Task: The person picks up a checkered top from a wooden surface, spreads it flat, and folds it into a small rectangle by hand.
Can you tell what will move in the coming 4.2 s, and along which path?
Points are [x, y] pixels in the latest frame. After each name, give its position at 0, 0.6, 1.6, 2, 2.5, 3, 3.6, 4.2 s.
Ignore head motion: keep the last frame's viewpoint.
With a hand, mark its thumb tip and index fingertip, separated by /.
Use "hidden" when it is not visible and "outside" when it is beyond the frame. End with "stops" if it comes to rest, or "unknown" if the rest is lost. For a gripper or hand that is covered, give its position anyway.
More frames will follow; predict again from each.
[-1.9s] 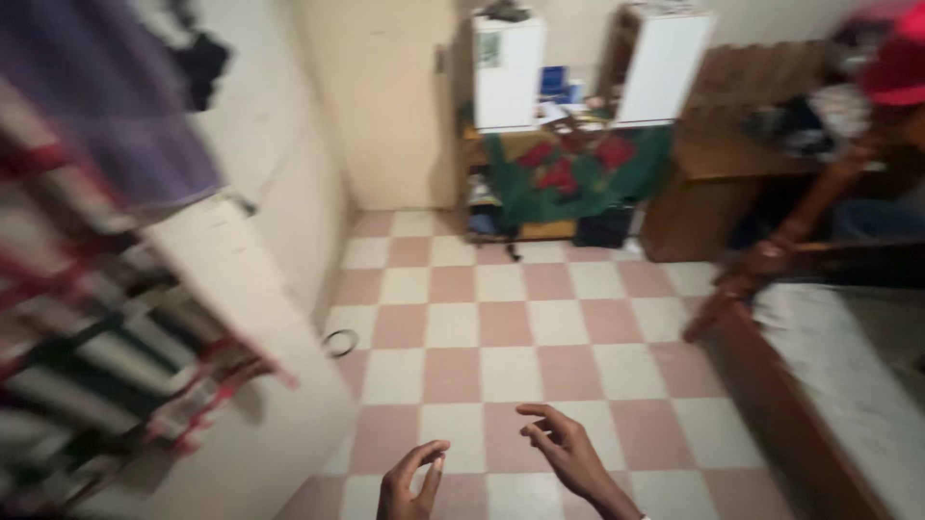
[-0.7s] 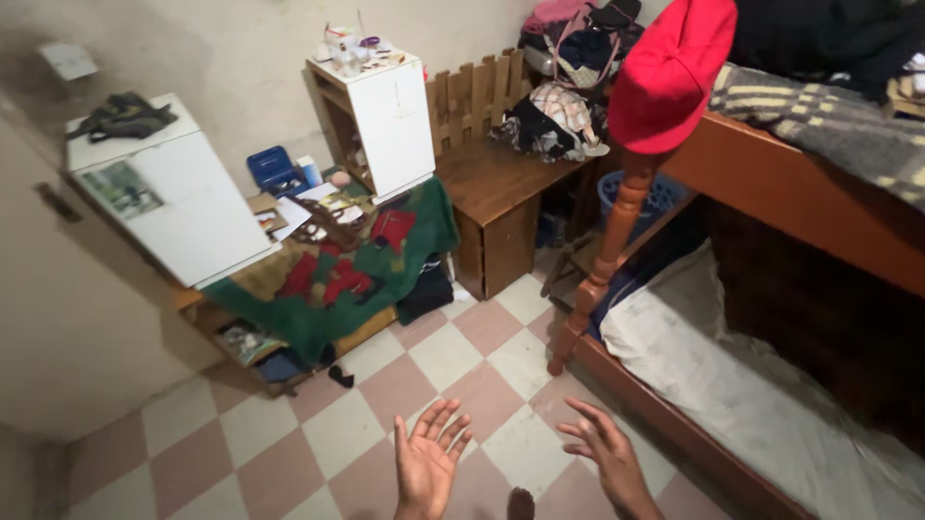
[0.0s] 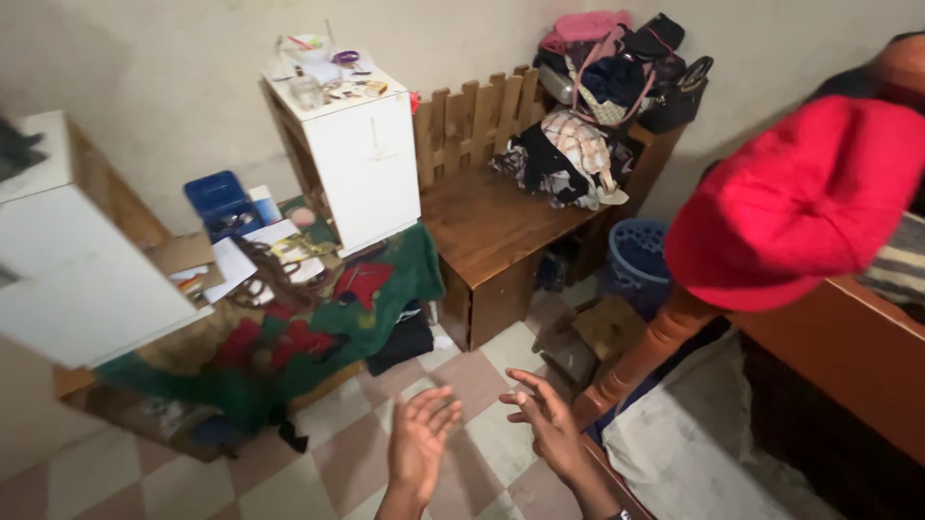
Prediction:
peach and white checkered top: [578, 143] [578, 143] [578, 143] [578, 143] [586, 125] [587, 120] [590, 110] [583, 41]
left hand: [400, 400]/[439, 392] [433, 225]/[465, 236] [530, 117]/[555, 125] [555, 116]/[570, 124] [542, 105]/[549, 117] [525, 128]/[533, 135] [532, 113]/[540, 123] [513, 116]/[522, 121]
right hand: [521, 395]/[513, 372] [574, 251]/[556, 256] [610, 131]/[594, 146] [607, 128]/[600, 137] [599, 132]/[614, 131] [612, 117]/[614, 118] [609, 101]/[616, 107] [595, 20]/[597, 9]

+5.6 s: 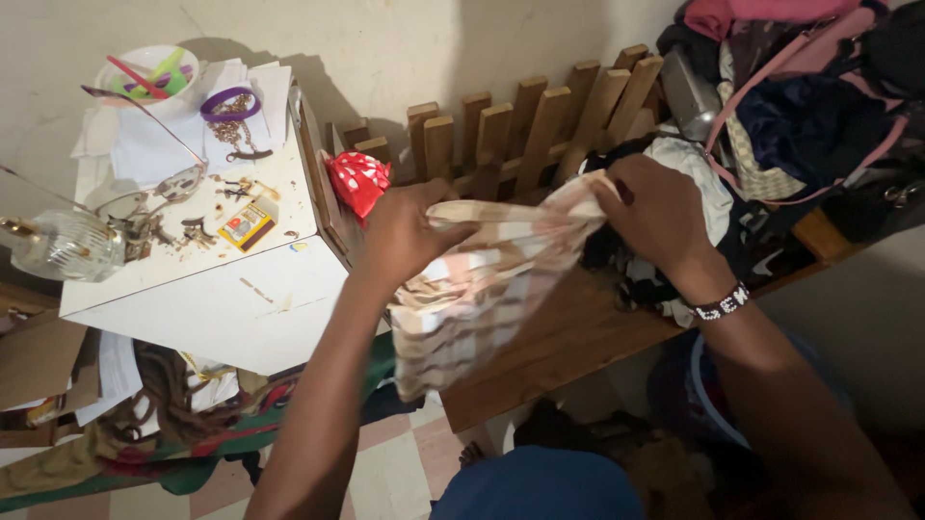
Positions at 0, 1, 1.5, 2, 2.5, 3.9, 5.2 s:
peach and white checkered top: [484, 274] [518, 190] [535, 200] [548, 226] [570, 180] [563, 191] [532, 209]
left hand: [470, 230]/[451, 210] [490, 143]/[467, 129] [416, 232]/[396, 234] [377, 229]/[360, 209] [377, 160]/[292, 116] [403, 191]/[393, 146] [418, 165]/[399, 161]
right hand: [595, 189]/[611, 182] [593, 135]/[599, 112] [628, 60]/[626, 68] [660, 39]/[649, 21] [694, 12]/outside outside outside/[644, 12]

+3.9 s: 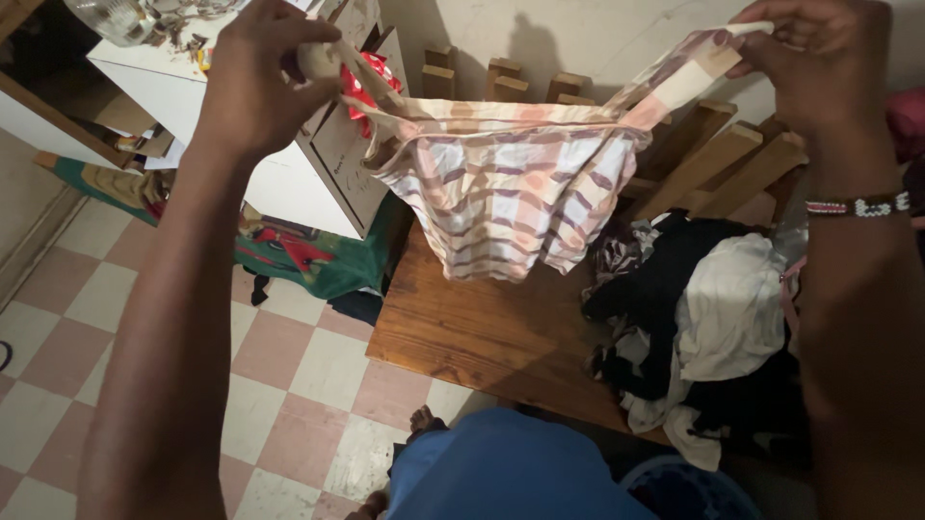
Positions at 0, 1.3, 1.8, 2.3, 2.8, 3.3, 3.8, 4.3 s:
peach and white checkered top: [506, 188] [489, 193] [503, 198] [501, 215] [497, 188] [523, 144] [493, 161] [532, 169]
left hand: [324, 87]/[329, 40] [341, 69]/[332, 58] [340, 57]/[347, 58] outside/[538, 7] outside [527, 186]/[505, 160] [412, 142]/[420, 129] [356, 72]/[369, 55]
right hand: [740, 38]/[737, 28] [767, 44]/[750, 64] [766, 41]/[757, 59] outside [567, 9]/outside outside outside outside

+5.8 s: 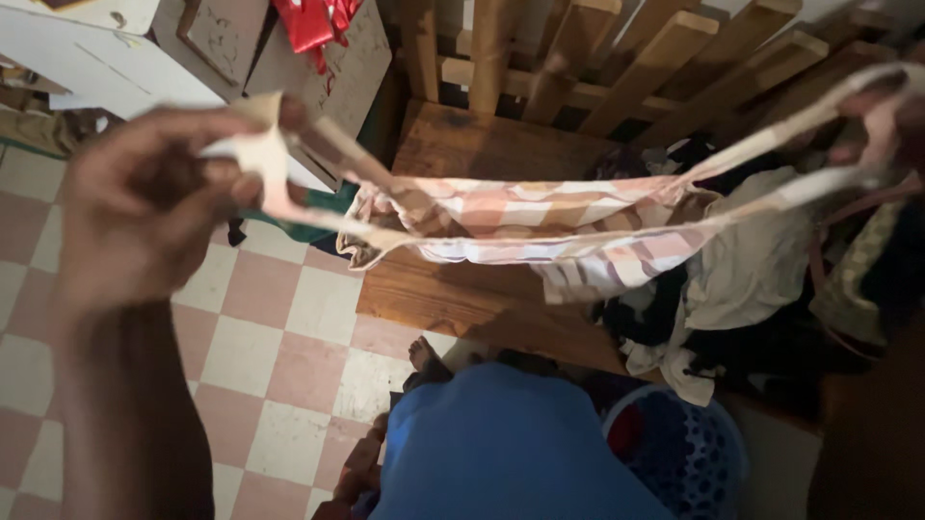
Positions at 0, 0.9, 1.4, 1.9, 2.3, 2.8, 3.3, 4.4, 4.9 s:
peach and white checkered top: [549, 231] [506, 234] [511, 230] [517, 180] [524, 202] [506, 248] [497, 277] [505, 261] [505, 261]
left hand: [250, 183]/[249, 131] [451, 238]/[442, 216] [486, 213]/[480, 184] [483, 174]/[465, 140] [496, 183]/[478, 147] [476, 226]/[461, 190] [473, 276]/[453, 237] [474, 264]/[444, 226] [486, 275]/[451, 241]
right hand: [772, 39]/[759, 21] [564, 218]/[567, 195] [526, 215]/[540, 183] [536, 162]/[545, 124] [549, 171]/[563, 133] [534, 205]/[548, 167] [525, 255]/[543, 218] [533, 239]/[560, 204] [541, 252]/[564, 218]

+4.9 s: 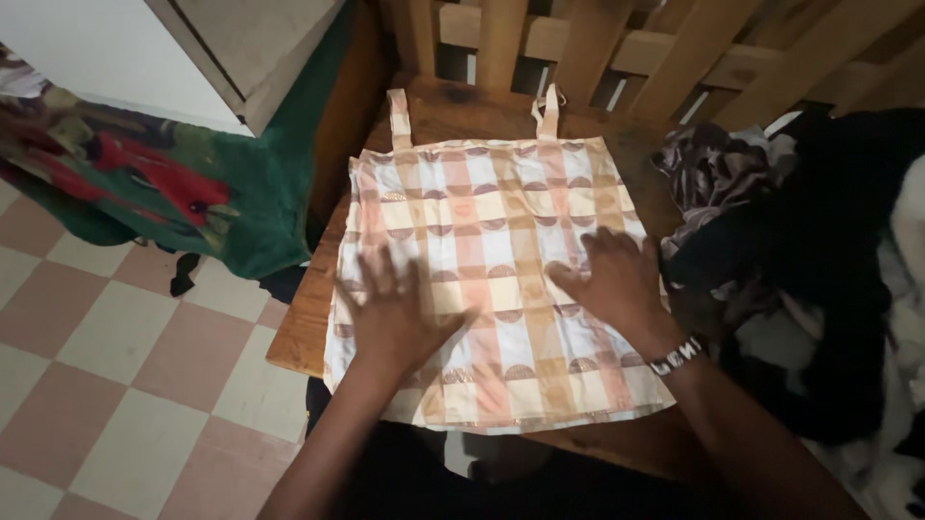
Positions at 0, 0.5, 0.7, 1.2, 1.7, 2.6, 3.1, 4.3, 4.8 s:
peach and white checkered top: [491, 282] [491, 282] [498, 269] [497, 273] [511, 275] [516, 261] [509, 272] [501, 270] [509, 260]
left hand: [462, 317]/[407, 264] [523, 259]/[496, 201] [525, 257]/[496, 198] [524, 260]/[497, 201] [525, 263]/[498, 202] [583, 165]/[566, 131] [561, 175]/[558, 160] [588, 222]/[570, 169] [491, 142]/[488, 130]
right hand: [551, 283]/[585, 231] [532, 165]/[563, 129] [547, 128]/[558, 109] [545, 95]/[550, 85] [571, 67]/[580, 55] [587, 72]/[583, 75] [583, 167]/[587, 157] [545, 161]/[549, 125] [533, 171]/[548, 124]

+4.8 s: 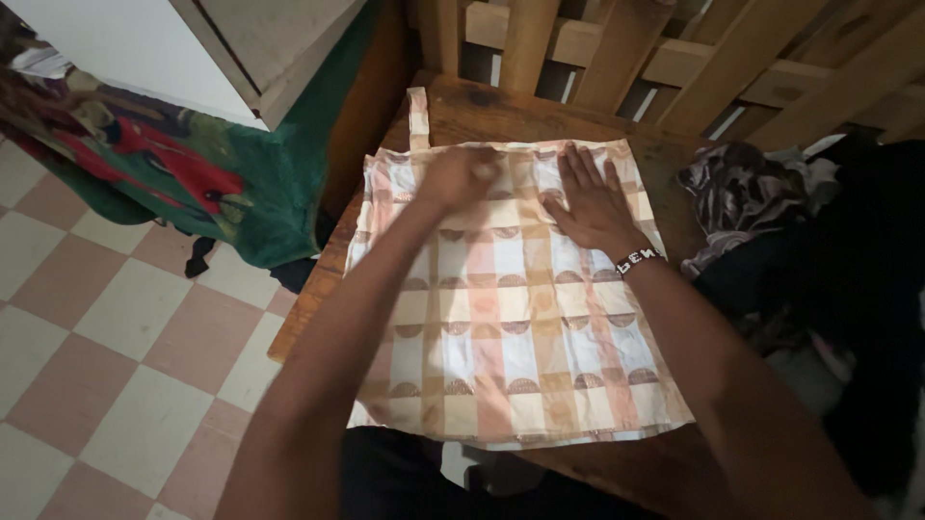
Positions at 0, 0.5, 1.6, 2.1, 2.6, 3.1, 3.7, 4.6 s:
left hand: [503, 168]/[501, 156] [428, 130]/[415, 114] [429, 182]/[431, 178] [442, 192]/[441, 191] [466, 201]/[440, 155] [480, 219]/[449, 167] [500, 224]/[456, 173] [496, 215]/[455, 163]

